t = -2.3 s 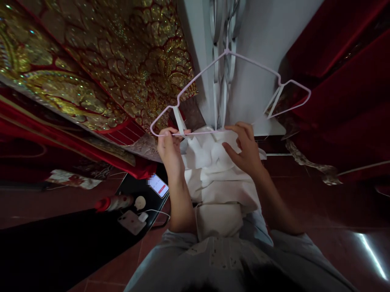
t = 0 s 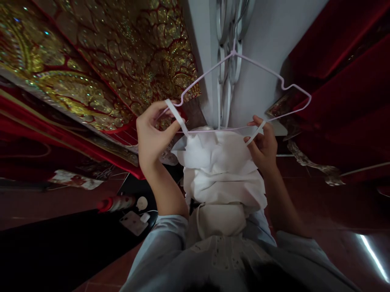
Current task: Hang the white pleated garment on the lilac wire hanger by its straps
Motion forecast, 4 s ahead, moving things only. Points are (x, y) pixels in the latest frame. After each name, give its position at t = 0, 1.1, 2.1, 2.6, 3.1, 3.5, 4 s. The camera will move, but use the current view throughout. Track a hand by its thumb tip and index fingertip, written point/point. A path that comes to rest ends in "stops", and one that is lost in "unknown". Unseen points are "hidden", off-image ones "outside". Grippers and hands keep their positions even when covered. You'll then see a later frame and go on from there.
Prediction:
lilac wire hanger: (233, 94) (229, 94) (223, 94) (221, 94) (222, 92) (227, 93) (228, 93)
left hand: (183, 116)/(171, 107) (166, 118)/(172, 125) (173, 125)/(178, 127) (174, 124)/(179, 131) (172, 122)/(176, 130) (179, 125)/(184, 131) unknown
right hand: (244, 139)/(250, 119) (286, 104)/(292, 86) (230, 145)/(227, 129) (269, 115)/(263, 109) (274, 119)/(280, 97) (252, 135)/(256, 121) (243, 145)/(247, 127)

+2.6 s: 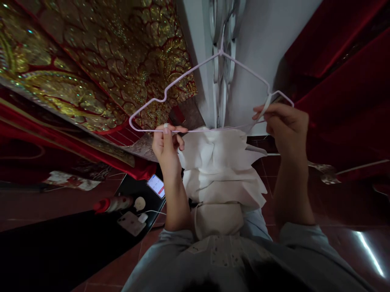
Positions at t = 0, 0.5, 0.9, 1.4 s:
lilac wire hanger: (216, 93) (216, 92) (222, 92) (224, 93)
right hand: (265, 114)/(258, 108) (269, 119)/(276, 97) (248, 135)/(252, 121) (239, 145)/(243, 126)

